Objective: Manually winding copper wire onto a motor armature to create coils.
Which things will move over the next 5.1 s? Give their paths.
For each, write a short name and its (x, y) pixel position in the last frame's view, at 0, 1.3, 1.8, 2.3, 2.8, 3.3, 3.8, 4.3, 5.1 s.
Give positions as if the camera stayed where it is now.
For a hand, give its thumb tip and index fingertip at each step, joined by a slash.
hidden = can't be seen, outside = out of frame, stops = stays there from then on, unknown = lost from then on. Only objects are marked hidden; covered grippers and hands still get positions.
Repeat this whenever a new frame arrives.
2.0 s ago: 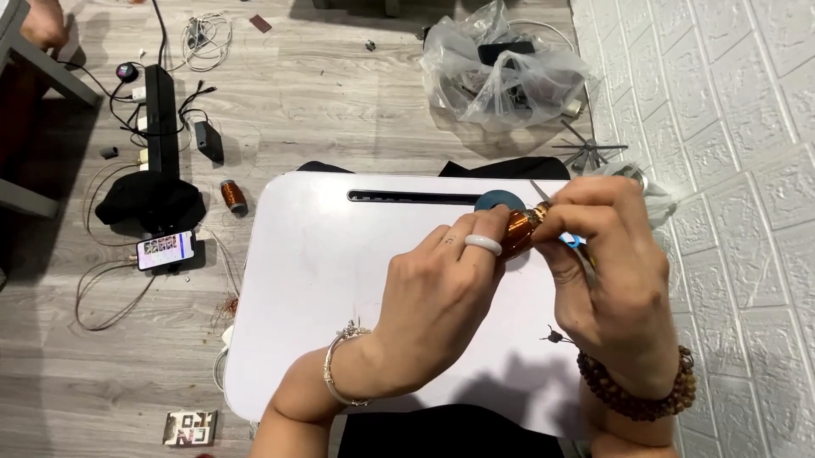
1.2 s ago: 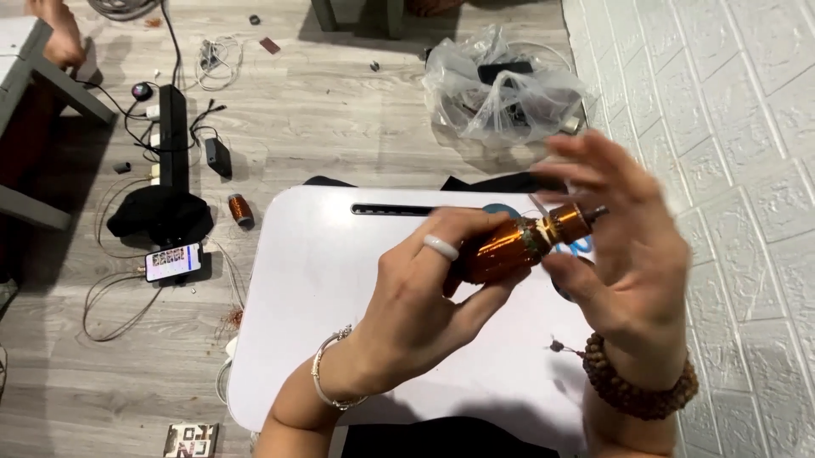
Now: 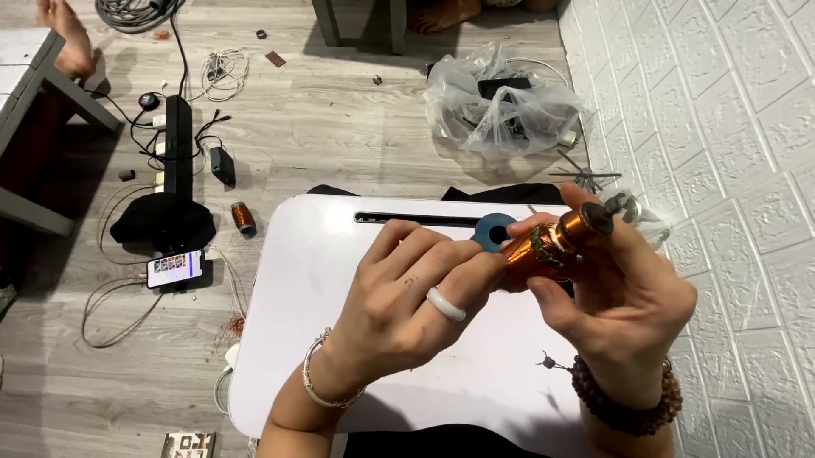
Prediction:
copper-wound motor armature: (541, 248) (548, 269) (530, 280) (526, 297) (529, 298) (536, 301) (529, 324) (547, 315) (527, 314)
left hand: (494, 269)/(497, 255) (496, 289)/(494, 276) (493, 286)/(483, 270) (489, 304)/(476, 288) (488, 320)/(483, 306) (481, 292)/(472, 280) (474, 301)/(481, 304) (490, 309)/(497, 295) (472, 324)/(475, 303)
right hand: (531, 287)/(571, 191) (519, 281)/(601, 249) (506, 304)/(576, 256) (512, 341)/(571, 256) (514, 346)/(570, 254) (508, 337)/(543, 275) (500, 334)/(557, 349) (516, 350)/(583, 324) (501, 334)/(549, 332)

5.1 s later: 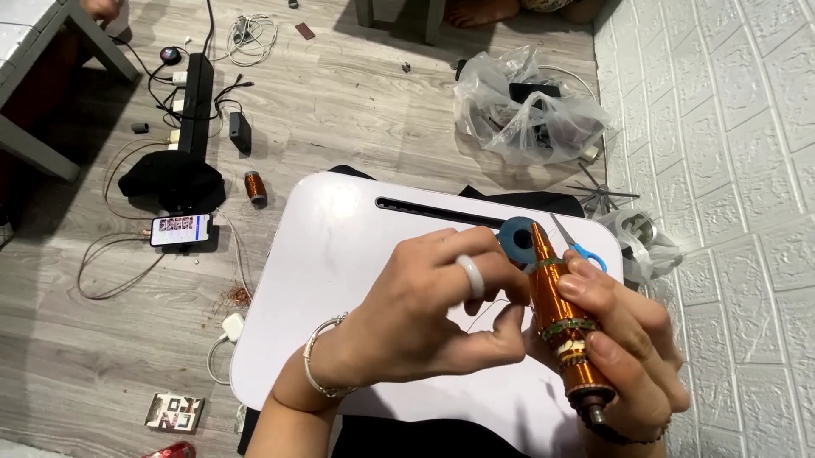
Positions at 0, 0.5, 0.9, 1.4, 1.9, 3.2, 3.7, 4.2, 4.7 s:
copper-wound motor armature: (562, 318) (585, 318) (593, 305) (569, 301) (574, 298) (570, 266) (602, 239) (580, 234) (519, 277)
left hand: (511, 320)/(521, 299) (497, 304)/(520, 281) (534, 295)/(538, 281) (531, 292)/(535, 281) (531, 278)/(520, 274) (511, 250)/(511, 237) (565, 290)/(580, 182) (555, 245)/(583, 211) (504, 283)/(513, 260)
right hand: (529, 335)/(587, 338) (543, 348)/(617, 338) (552, 329)/(638, 282) (526, 340)/(602, 302) (531, 320)/(610, 294) (543, 295)/(609, 231) (600, 264)/(649, 196) (548, 260)/(600, 191) (514, 293)/(519, 276)

